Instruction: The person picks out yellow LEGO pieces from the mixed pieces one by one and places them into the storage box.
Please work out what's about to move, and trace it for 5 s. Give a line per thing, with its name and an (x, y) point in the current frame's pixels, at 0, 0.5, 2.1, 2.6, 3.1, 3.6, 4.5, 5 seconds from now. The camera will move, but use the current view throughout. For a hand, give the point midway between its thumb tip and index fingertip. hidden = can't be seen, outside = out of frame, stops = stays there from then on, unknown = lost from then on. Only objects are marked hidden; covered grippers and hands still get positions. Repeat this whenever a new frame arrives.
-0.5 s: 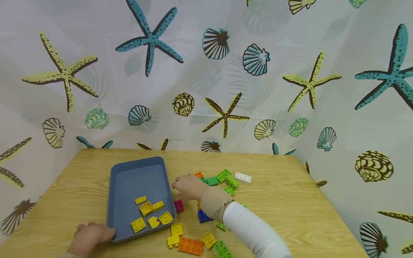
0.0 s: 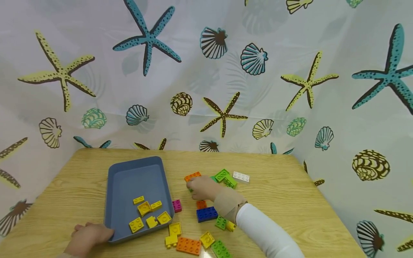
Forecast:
right hand: (192, 189) (189, 201) (171, 241) (168, 249) (159, 238) (150, 219) (125, 217) (123, 217)

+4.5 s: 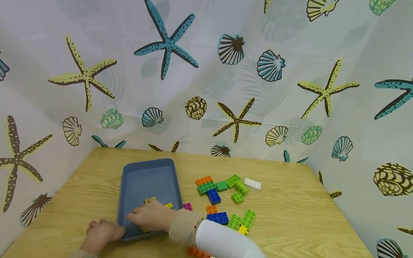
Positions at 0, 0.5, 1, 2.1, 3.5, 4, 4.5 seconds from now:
small yellow LEGO brick: (243, 230) (243, 230) (243, 230) (243, 230) (243, 235) (243, 237) (233, 215)
right hand: (138, 216) (135, 216) (143, 212) (202, 202) (240, 231) (240, 234) (230, 212)

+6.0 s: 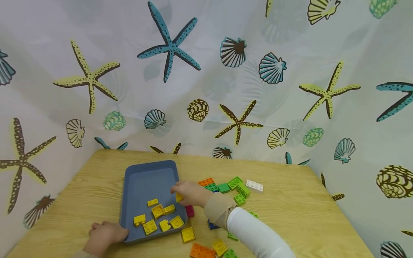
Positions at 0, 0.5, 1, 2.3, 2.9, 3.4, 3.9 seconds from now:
right hand: (178, 195) (175, 197) (176, 197) (206, 205) (212, 225) (215, 240) (217, 242)

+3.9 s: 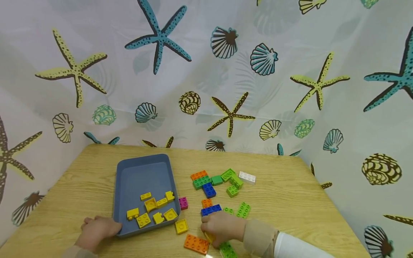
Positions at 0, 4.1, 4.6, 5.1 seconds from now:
yellow square LEGO plate: (210, 237) (160, 193) stops
right hand: (210, 233) (182, 182) (202, 182) (195, 210)

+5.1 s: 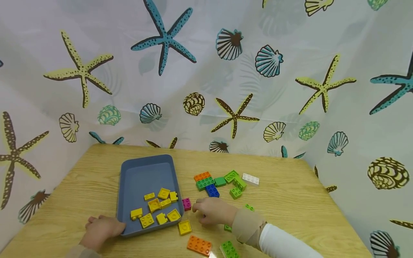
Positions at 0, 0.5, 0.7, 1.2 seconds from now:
right hand: (198, 212) (187, 225) (186, 227) (183, 231)

